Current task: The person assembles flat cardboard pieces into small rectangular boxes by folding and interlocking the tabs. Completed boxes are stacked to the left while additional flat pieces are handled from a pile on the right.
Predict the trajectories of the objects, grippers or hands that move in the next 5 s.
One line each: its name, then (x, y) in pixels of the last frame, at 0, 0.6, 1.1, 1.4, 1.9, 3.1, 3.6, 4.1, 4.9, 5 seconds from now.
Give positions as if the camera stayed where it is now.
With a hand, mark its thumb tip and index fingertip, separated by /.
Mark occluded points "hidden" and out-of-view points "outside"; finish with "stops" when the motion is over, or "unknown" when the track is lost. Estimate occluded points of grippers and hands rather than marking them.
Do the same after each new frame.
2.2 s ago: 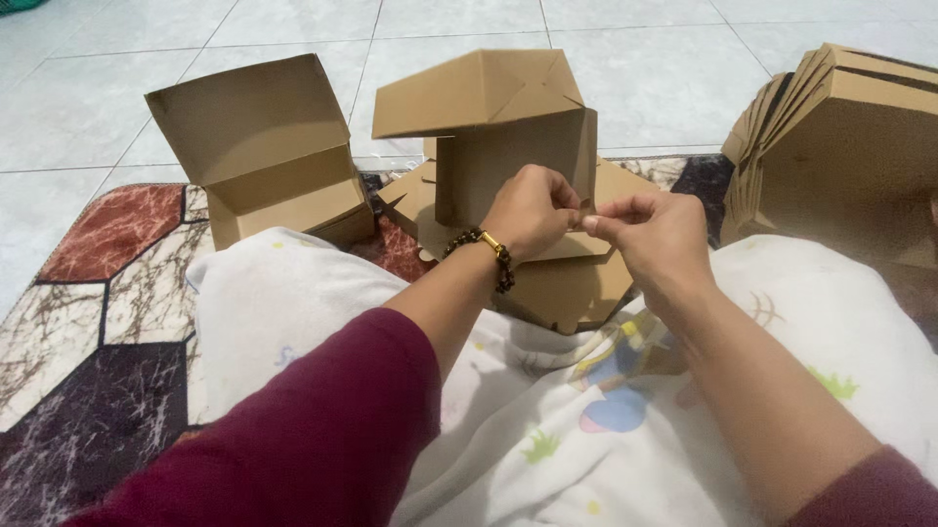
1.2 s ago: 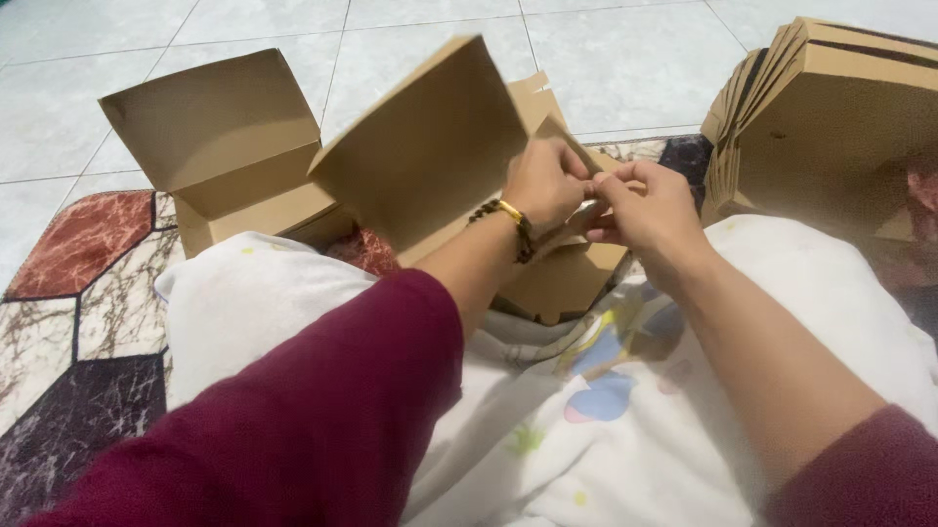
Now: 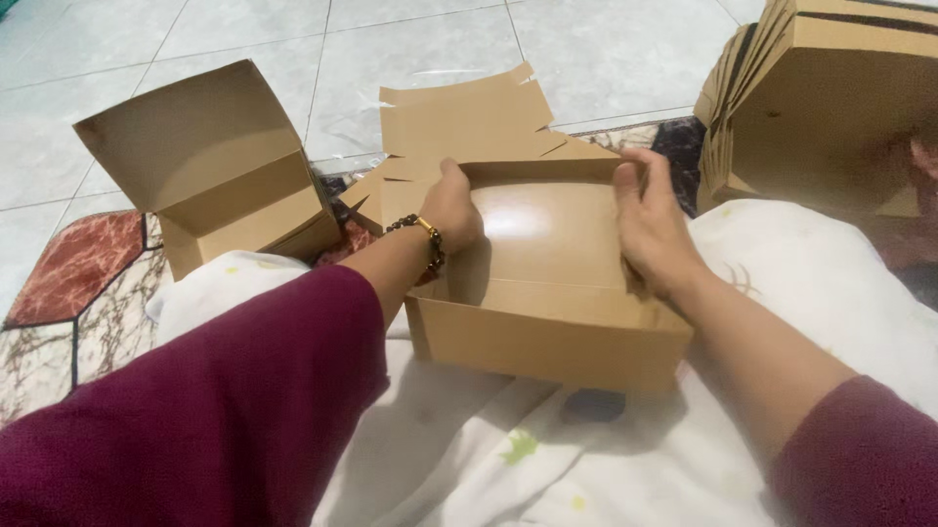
brown cardboard box with hinged lid: (542, 271) (551, 248) (550, 254) (558, 247) (546, 247) (551, 166) (495, 149) (484, 161) (535, 223) (540, 231)
left hand: (463, 211)/(449, 178) (423, 168)/(460, 189) (446, 223)/(459, 214) (440, 200)/(464, 210) (446, 179)/(468, 195) (398, 130)/(419, 187) (405, 125)/(455, 128) (410, 122)/(462, 114) (446, 151)/(463, 155) (455, 155)/(461, 160)
right hand: (619, 162)/(624, 153) (627, 139)/(626, 150) (611, 129)/(614, 133) (615, 123)/(620, 131) (613, 129)/(620, 137) (717, 99)/(685, 108) (542, 176)/(551, 119) (536, 181)/(527, 220) (563, 136)/(571, 188) (562, 147)/(575, 190)

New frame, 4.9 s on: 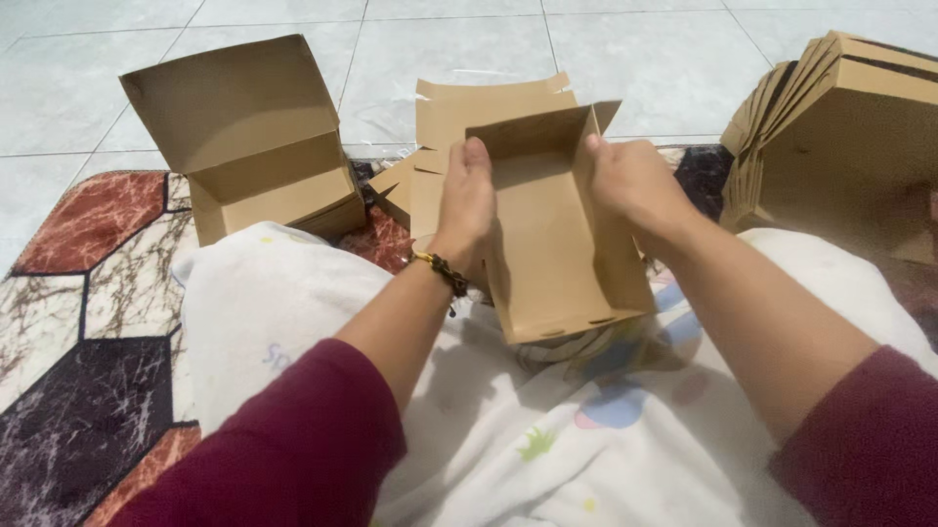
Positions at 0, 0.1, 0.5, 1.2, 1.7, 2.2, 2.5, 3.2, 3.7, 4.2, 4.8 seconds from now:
brown cardboard box with hinged lid: (554, 222) (559, 231) (509, 161) (227, 103) (244, 142) stops
die-cut brown cardboard box blank: (469, 124) (469, 124) (469, 124) (469, 124) (469, 124) (469, 124) (469, 124) (540, 186) (479, 161) (498, 110) (496, 177)
left hand: (474, 142)/(487, 149) (482, 147)/(485, 153) (370, 150)/(404, 160) (163, 156)/(171, 168) (216, 225)/(217, 230) (229, 221)/(217, 199) (243, 232)/(244, 231) (462, 228)/(443, 209) (468, 209)/(483, 196) (507, 106)/(508, 104) (506, 83)/(512, 47)
right hand: (592, 139)/(593, 192) (591, 150)/(597, 194) (463, 163)/(503, 73) (313, 174)/(278, 156) (360, 199)/(333, 197) (329, 227)/(345, 208) (374, 240)/(372, 177) (492, 239)/(497, 250) (566, 205)/(568, 140) (508, 176)/(552, 95) (563, 164)/(552, 94)

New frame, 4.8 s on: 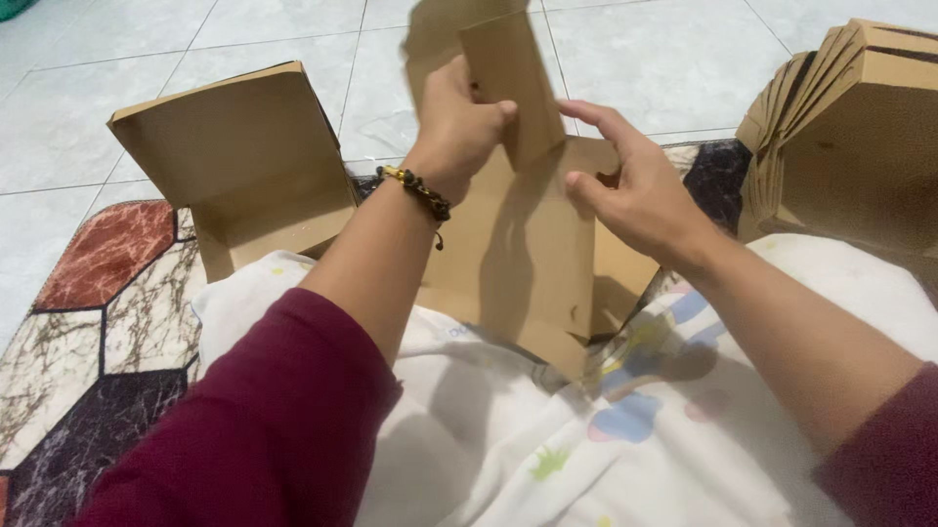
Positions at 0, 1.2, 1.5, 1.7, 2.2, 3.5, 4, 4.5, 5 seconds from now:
die-cut brown cardboard box blank: (506, 198) (525, 146) (528, 139) (529, 146) (534, 182) (551, 173) (528, 187) (535, 192) (541, 182)
left hand: (512, 102)/(517, 64) (549, 141)/(546, 139) (553, 128)/(555, 139) (540, 126)/(545, 144) (554, 168)/(554, 187) (596, 168)/(593, 156) (573, 188)/(569, 190) (568, 160)/(563, 152) (568, 167)/(564, 153)
right hand: (575, 185)/(561, 112) (571, 146)/(597, 142) (570, 144)/(573, 144) (579, 140)/(588, 197) (605, 162)/(584, 214) (619, 204)/(614, 245) (625, 143)/(613, 155) (593, 154)/(610, 155) (591, 155)/(626, 152)

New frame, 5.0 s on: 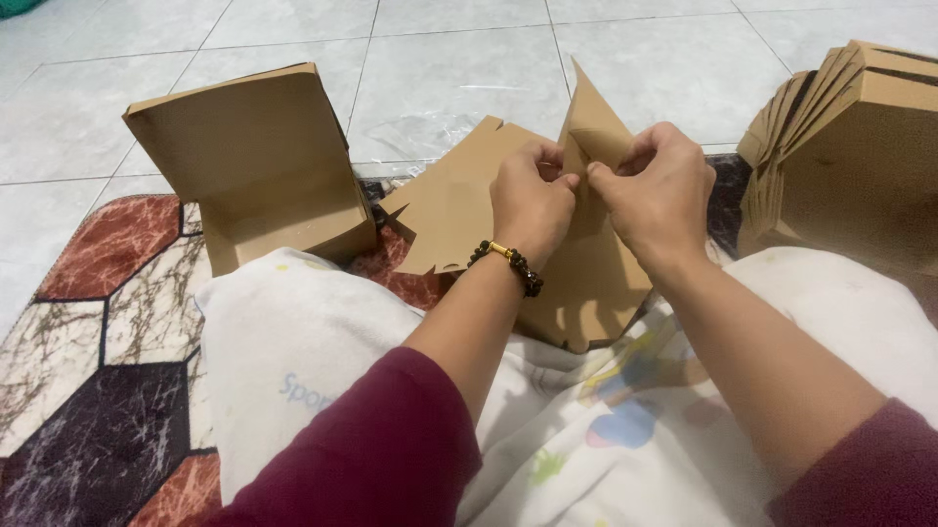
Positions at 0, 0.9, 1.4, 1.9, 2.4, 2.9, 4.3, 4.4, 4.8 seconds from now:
die-cut brown cardboard box blank: (542, 190) (538, 200) (527, 202) (509, 184) (590, 118) (482, 130) (545, 98) stops
left hand: (570, 177)/(567, 163) (557, 197)/(563, 171) (557, 207)/(557, 199) (579, 201)/(586, 183) (531, 204)/(527, 215) (567, 77)/(571, 122) (595, 119)/(589, 99) (596, 122)/(586, 101) (596, 128)/(588, 114)
right hand: (593, 166)/(627, 164) (584, 161)/(622, 91) (589, 168)/(580, 165) (639, 120)/(600, 131) (694, 173)/(694, 174) (629, 175)/(599, 116) (627, 119)/(653, 120) (621, 125)/(652, 130) (614, 124)/(644, 129)

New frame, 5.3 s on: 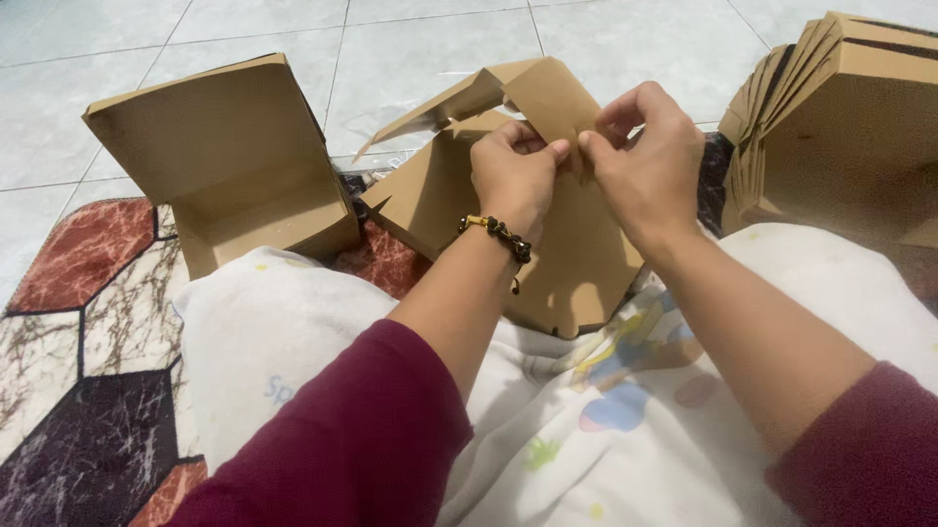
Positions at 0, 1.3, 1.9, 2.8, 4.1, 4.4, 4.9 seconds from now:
die-cut brown cardboard box blank: (513, 117) (498, 150) (536, 120) (571, 160) (521, 138) stops
left hand: (564, 142)/(555, 137) (537, 142)/(533, 162) (546, 194)/(560, 178) (563, 264)/(560, 262) (563, 195)/(557, 195) (560, 186)/(557, 187) (563, 193)/(559, 187)
right hand: (587, 130)/(607, 122) (578, 169)/(556, 208) (595, 122)/(572, 171) (614, 238)/(603, 240) (577, 204)/(584, 190) (578, 194)/(586, 181) (577, 202)/(594, 185)

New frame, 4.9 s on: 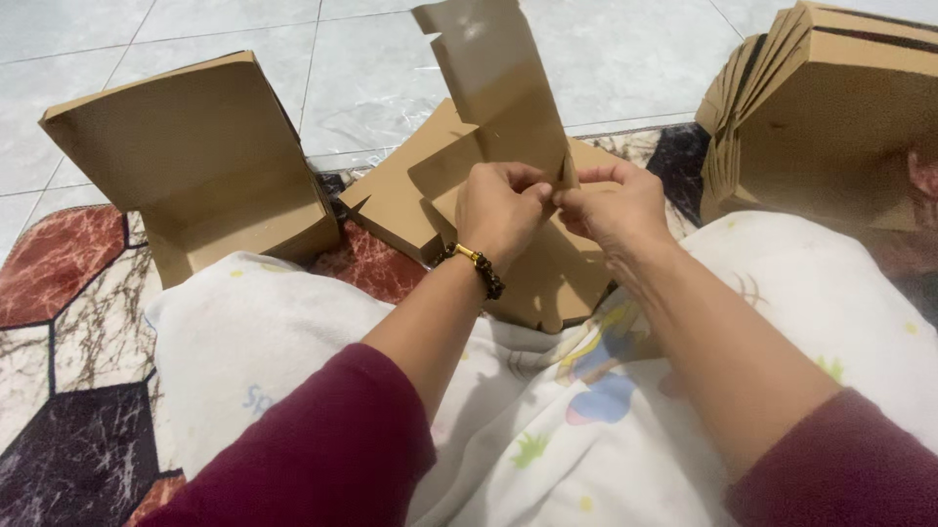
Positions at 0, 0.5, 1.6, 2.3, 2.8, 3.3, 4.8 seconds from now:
die-cut brown cardboard box blank: (498, 135) (493, 133) (500, 132) (490, 116) (539, 128) (491, 192) (473, 170)
left hand: (544, 188)/(540, 182) (537, 175)/(535, 173) (536, 178)/(531, 179) (518, 170)/(518, 168) (407, 157)/(382, 172) (448, 187)/(410, 177) (493, 190)/(465, 142)
right hand: (559, 197)/(575, 179) (553, 185)/(573, 168) (562, 191)/(579, 180) (551, 177)/(531, 178) (593, 185)/(578, 196) (576, 178)/(531, 191) (529, 205)/(527, 190)

